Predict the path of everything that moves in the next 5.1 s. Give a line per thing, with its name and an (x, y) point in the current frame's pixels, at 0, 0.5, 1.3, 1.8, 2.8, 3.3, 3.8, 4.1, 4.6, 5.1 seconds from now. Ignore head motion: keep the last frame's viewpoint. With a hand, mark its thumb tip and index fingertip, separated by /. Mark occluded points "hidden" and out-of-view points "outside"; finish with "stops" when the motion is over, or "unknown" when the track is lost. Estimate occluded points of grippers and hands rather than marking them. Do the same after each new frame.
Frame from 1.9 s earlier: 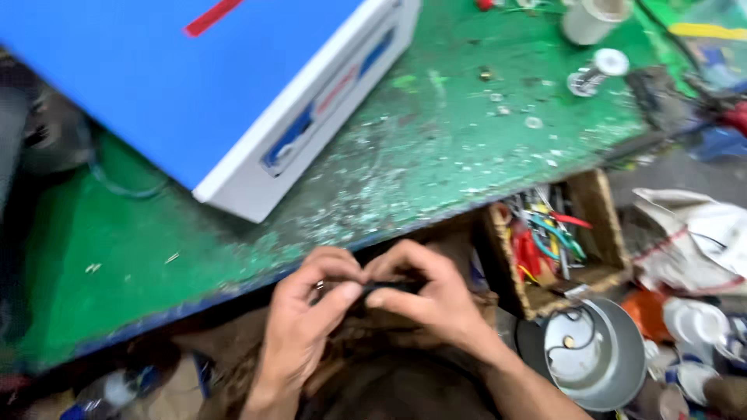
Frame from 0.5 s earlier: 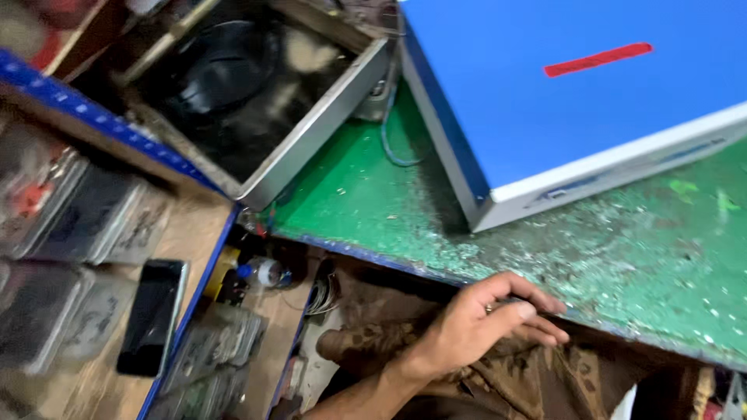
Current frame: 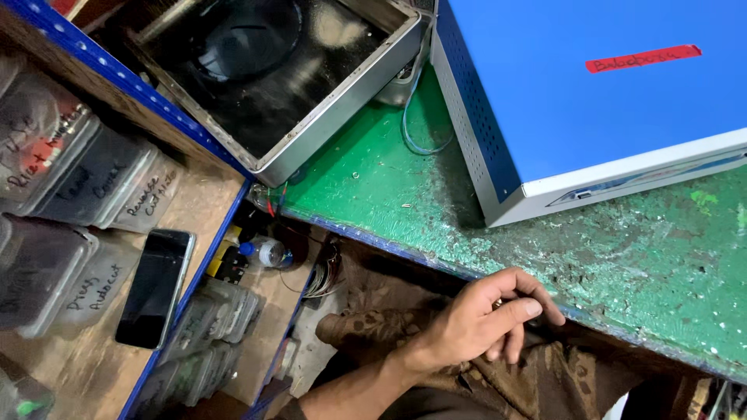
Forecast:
metal jack plug with dark cap: (498, 303) (499, 305) (501, 308) (512, 330) (509, 324) (508, 324) (507, 323) (507, 324) (511, 327) (484, 305)
red-handled wire cutters: hidden hidden (576, 345) (586, 360) (581, 353) (572, 341) (566, 340) (563, 341) (572, 357) (700, 307)
left hand: (540, 304)/(551, 311) (547, 314)/(558, 317) (543, 317)/(546, 320) (539, 337)/(542, 335) (551, 331)/(553, 332) (550, 334)/(550, 333) (548, 333)/(546, 332) (550, 334)/(547, 332) (554, 340)/(553, 338) (526, 315)/(528, 323)

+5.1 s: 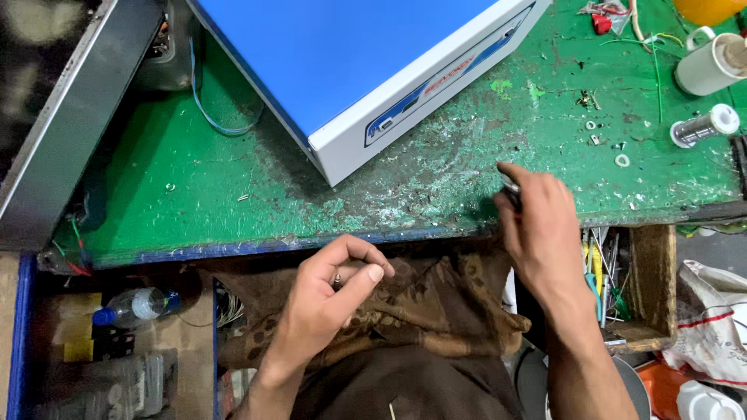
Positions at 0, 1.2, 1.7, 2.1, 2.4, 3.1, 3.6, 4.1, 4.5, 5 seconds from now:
metal jack plug with dark cap: (337, 279) (358, 261) (374, 268) (380, 276) (390, 296) (391, 290) (387, 281) (383, 280) (383, 280) (383, 291)
black cylindrical housing: hidden (434, 261) (446, 274) (449, 290) (448, 305) (454, 294) (458, 283) (466, 290) stops
red-handled wire cutters: (512, 192) (497, 167) stops
left hand: (378, 269)/(385, 275) (370, 282)/(370, 240) (376, 280)/(387, 256) (381, 291)/(402, 266) (389, 313)/(408, 286) (393, 307)/(408, 279) (394, 298)/(400, 271) (389, 296)/(397, 270) (387, 296)/(398, 271) (387, 310)/(400, 282)
right hand: (498, 199)/(502, 167) (425, 275)/(433, 245) (445, 289)/(436, 262) (445, 310)/(444, 269) (446, 315)/(442, 292) (450, 310)/(454, 275) (439, 293)/(452, 262) (437, 303)/(489, 252) (434, 307)/(497, 255) (438, 310)/(498, 260)

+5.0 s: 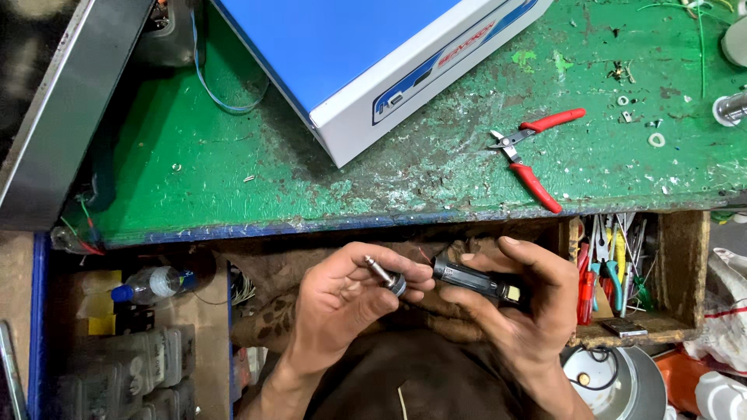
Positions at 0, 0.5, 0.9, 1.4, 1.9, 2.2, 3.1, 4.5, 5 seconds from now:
metal jack plug with dark cap: (389, 278) (391, 279) (396, 276) (400, 278) (400, 273) (401, 271) (400, 285) (374, 250) (371, 237)
black cylindrical housing: (480, 282) (479, 285) (485, 286) (486, 283) (488, 284) (486, 285) (459, 274) (453, 282) (438, 291)
left hand: (392, 299)/(407, 269) (394, 301)/(408, 269) (402, 297)/(411, 267) (406, 298)/(414, 269) (407, 292)/(416, 264) (406, 288)/(415, 262) (405, 309)/(412, 271) (356, 240)/(382, 239) (350, 228)/(370, 228)
right hand: (448, 298)/(514, 247) (447, 299)/(519, 250) (447, 296)/(522, 249) (454, 298)/(512, 248) (452, 299)/(518, 251) (450, 299)/(515, 255) (450, 280)/(465, 260) (439, 291)/(455, 270) (423, 302)/(440, 278)

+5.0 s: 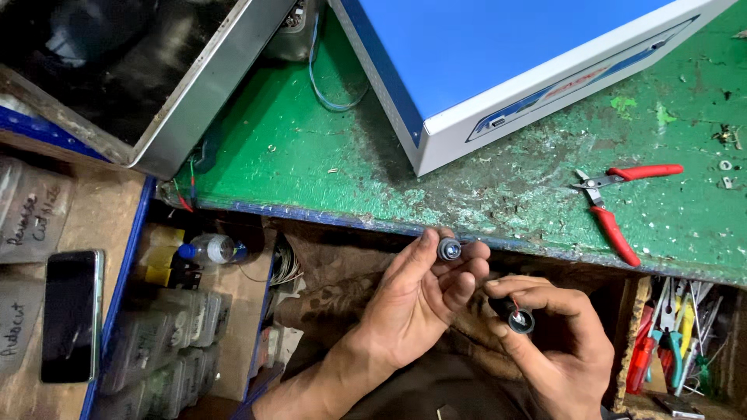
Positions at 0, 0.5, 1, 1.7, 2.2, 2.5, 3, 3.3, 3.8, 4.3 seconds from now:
metal jack plug with dark cap: (449, 249) (456, 256) (459, 263) (452, 268) (448, 267) (445, 265) (449, 270) (461, 257) (471, 274) (462, 278)
black cylindrical housing: (515, 316) (526, 328) (533, 339) (525, 343) (510, 338) (509, 338) (507, 339) (517, 330) (522, 326) (519, 321)
left hand: (431, 235)/(450, 239) (438, 241)/(454, 243) (442, 246)/(466, 253) (438, 251)/(468, 262) (428, 247)/(454, 258) (426, 241)/(456, 257) (437, 258)/(462, 257) (456, 275)/(477, 241) (477, 296)/(482, 259) (466, 298)/(467, 270)
right hand: (496, 323)/(520, 304) (504, 338)/(526, 311) (511, 349)/(534, 320) (502, 350)/(524, 324) (492, 350)/(512, 320) (490, 350)/(508, 322) (489, 351)/(510, 321) (500, 342)/(521, 317) stops

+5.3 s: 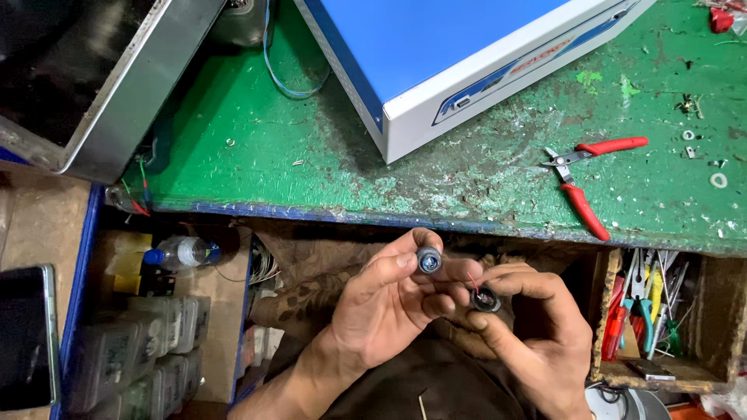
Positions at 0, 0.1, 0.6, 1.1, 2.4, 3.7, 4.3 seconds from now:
metal jack plug with dark cap: (428, 259) (428, 259) (430, 264) (428, 266) (422, 249) (438, 233) (427, 237)
black cylindrical housing: (486, 300) (485, 300) (484, 302) (484, 303) (511, 189) (517, 192) (517, 192)
teal-handled needle-nose pliers: (637, 295) (637, 295) (637, 295) (637, 295) (637, 295) (738, 346) (589, 283)
left hand: (418, 260)/(435, 256) (419, 260)/(436, 255) (421, 269)/(432, 258) (419, 274)/(432, 260) (414, 262)/(432, 235) (434, 241)/(451, 223) (421, 244)/(448, 233)
right hand: (477, 316)/(496, 289) (477, 317)/(497, 288) (477, 320)/(496, 290) (476, 321)/(493, 292) (525, 209)/(527, 186) (735, 339)/(731, 340) (620, 311)/(628, 288)

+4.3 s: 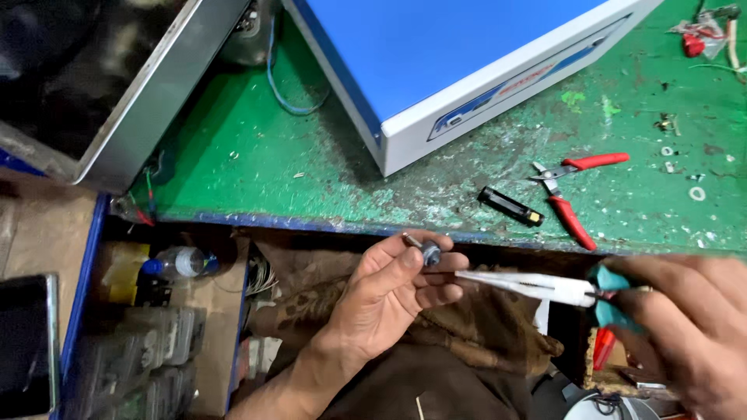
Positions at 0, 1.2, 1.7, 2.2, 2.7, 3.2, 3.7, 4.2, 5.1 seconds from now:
metal jack plug with dark cap: (425, 250) (426, 256) (404, 243) (421, 255) (413, 249) (423, 264) (434, 271) (418, 261) (462, 247)
teal-handled needle-nose pliers: (578, 293) (551, 279) (591, 301) (584, 302) (574, 307) (647, 253) (675, 219) (665, 211) (665, 211)
left hand: (420, 256)/(444, 245) (425, 262)/(441, 259) (395, 248)/(431, 238) (409, 263)/(444, 251) (401, 239)/(426, 250) (425, 274)/(440, 258) (435, 284)/(449, 257) (419, 279)/(424, 254) (463, 258)/(463, 235)
right hand: (606, 319)/(613, 297) (576, 288)/(592, 277) (616, 317)/(623, 303) (605, 311)/(613, 299) (595, 310)/(600, 305) (646, 277)/(673, 276) (667, 249)/(693, 231) outside unknown

